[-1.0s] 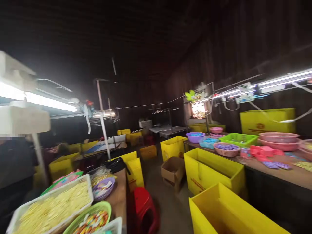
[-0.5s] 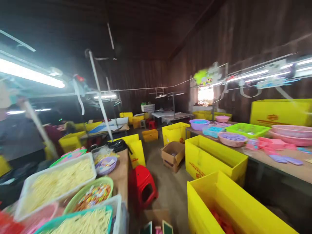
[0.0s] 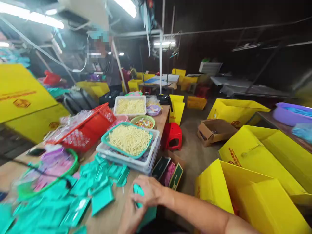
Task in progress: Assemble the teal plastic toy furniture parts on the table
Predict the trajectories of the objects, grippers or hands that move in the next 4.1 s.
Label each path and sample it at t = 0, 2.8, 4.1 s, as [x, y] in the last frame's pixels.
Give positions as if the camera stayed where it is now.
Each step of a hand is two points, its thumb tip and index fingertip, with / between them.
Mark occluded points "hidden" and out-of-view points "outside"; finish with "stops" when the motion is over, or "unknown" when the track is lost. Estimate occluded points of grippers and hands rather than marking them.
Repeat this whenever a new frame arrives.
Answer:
teal box-shaped toy furniture assembly: [144, 207] [96, 212] [111, 229]
left hand: [145, 193]/[140, 181] [105, 206]/[91, 203] outside/[97, 223]
right hand: [131, 201]/[132, 190] [103, 229]/[87, 205] outside/[97, 224]

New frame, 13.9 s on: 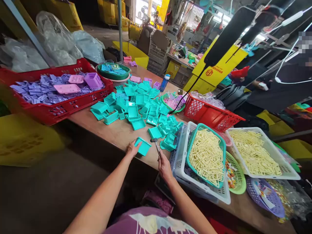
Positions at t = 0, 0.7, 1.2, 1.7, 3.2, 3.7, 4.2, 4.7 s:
teal box-shaped toy furniture assembly: [143, 147] [143, 140] [140, 137] hidden [143, 138] [146, 138] stops
small metal hammer: [157, 148] [152, 141] [149, 136] [150, 135] [155, 141] [152, 138] [154, 147] [160, 153]
left hand: [141, 142]/[139, 140] [141, 135]/[138, 132] [142, 134]/[142, 135] unknown
right hand: [159, 158]/[158, 149] [152, 149]/[152, 141] [149, 145]/[151, 137] [151, 143]/[152, 137] [153, 149]/[156, 143] [152, 145]/[154, 139] [153, 157]/[156, 149] [159, 162]/[161, 157]

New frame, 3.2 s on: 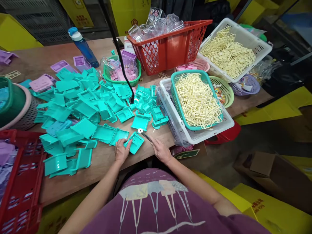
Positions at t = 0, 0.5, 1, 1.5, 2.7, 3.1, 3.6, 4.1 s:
teal box-shaped toy furniture assembly: [135, 142] [137, 140] [140, 137] [139, 138] [138, 141] [140, 146] [138, 139] [137, 140]
small metal hammer: [147, 137] [142, 137] [151, 144] [160, 139] [155, 137] [158, 136] [154, 142] [152, 140]
left hand: [131, 140]/[129, 142] [134, 138]/[131, 142] [138, 135]/[132, 130] [134, 139]/[130, 135] [138, 147]/[131, 131] [140, 153]/[137, 139] [139, 147]/[138, 137] [136, 147]/[138, 141]
right hand: [152, 145]/[149, 137] [148, 143]/[145, 136] [158, 152]/[154, 143] [166, 147]/[164, 140] [152, 144]/[155, 134] [162, 142]/[161, 139] [156, 149]/[155, 150] [159, 150]/[155, 143]

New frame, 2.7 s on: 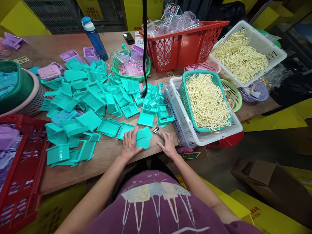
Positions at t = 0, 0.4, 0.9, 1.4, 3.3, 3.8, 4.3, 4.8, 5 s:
teal box-shaped toy furniture assembly: [143, 138] [143, 143] [141, 135] [141, 136] [152, 142] [148, 138] [141, 140] [146, 138] [150, 143]
small metal hammer: [160, 135] [162, 134] [158, 141] [158, 137] [163, 139] [169, 136] [162, 136] [159, 131] [159, 131]
left hand: [142, 144]/[137, 127] [143, 150]/[142, 136] [143, 143]/[143, 134] [140, 143]/[143, 138] [149, 137]/[150, 135] [145, 134]/[146, 134] [140, 138]/[144, 139] [142, 139]/[142, 141] [137, 141]/[137, 140]
right hand: [157, 142]/[160, 132] [167, 141]/[165, 138] [160, 148]/[159, 148] [165, 149]/[161, 142] [168, 148]/[165, 142] [172, 144]/[170, 140] [162, 144]/[162, 134] [157, 141]/[157, 135] [157, 146]/[157, 140]

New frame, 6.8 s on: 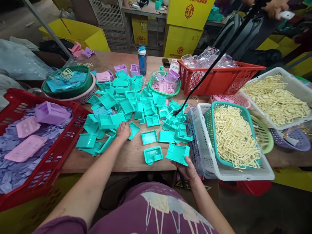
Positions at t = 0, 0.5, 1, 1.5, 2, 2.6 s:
teal wide plastic panel: [177, 154] [175, 156] [176, 153] [164, 138] stops
teal small flat panel: [133, 130] [134, 142] [131, 134] [135, 136] [130, 131] [130, 131]
teal long panel with loop frame: [106, 144] [106, 144] [123, 145] [112, 152] [91, 162] [99, 132]
left hand: [131, 129]/[130, 123] [132, 139]/[133, 131] [126, 143]/[127, 141] [103, 154]/[108, 148] [49, 166]/[81, 145] [58, 125]/[90, 115]
right hand: [186, 155]/[178, 145] [184, 158]/[175, 149] [190, 156]/[173, 146] [132, 148]/[137, 125] [146, 124]/[149, 117] [151, 126]/[153, 115]

